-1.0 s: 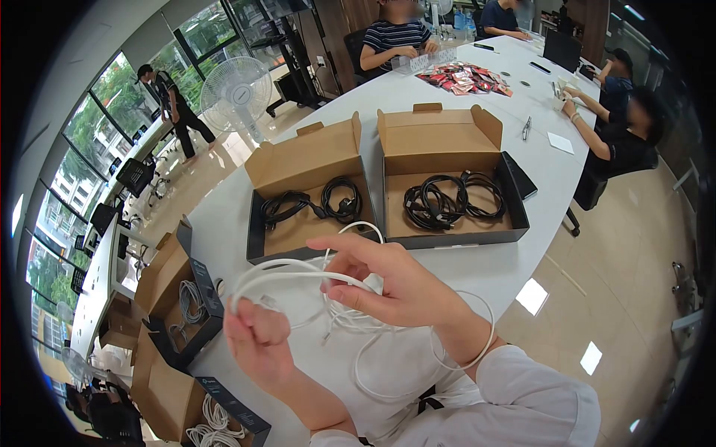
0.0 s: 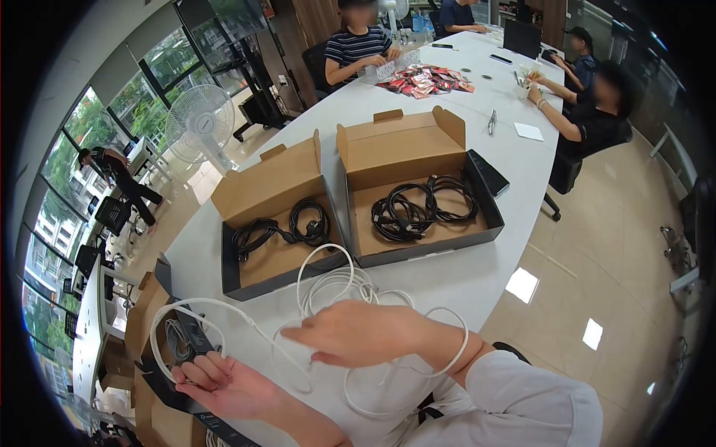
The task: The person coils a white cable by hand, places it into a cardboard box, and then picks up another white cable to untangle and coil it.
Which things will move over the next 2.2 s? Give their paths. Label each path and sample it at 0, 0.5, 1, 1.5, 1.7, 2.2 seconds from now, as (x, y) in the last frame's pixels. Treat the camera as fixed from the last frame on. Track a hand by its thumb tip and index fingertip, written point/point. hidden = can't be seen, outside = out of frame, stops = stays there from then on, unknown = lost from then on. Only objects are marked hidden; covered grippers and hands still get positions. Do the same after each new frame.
white cable: (213, 303) (194, 312) (218, 286) (235, 291) (239, 285) (232, 262)
left hand: (176, 383)/(186, 375) (180, 404)/(193, 397) (187, 352)/(204, 358) (211, 348)/(233, 359) (217, 341)/(242, 354) (208, 327)/(228, 334)
right hand: (319, 361)/(294, 332) (294, 349)/(280, 319) (289, 314)/(266, 268) (272, 325)/(266, 324) (276, 321)/(294, 329) (267, 296)/(263, 306)

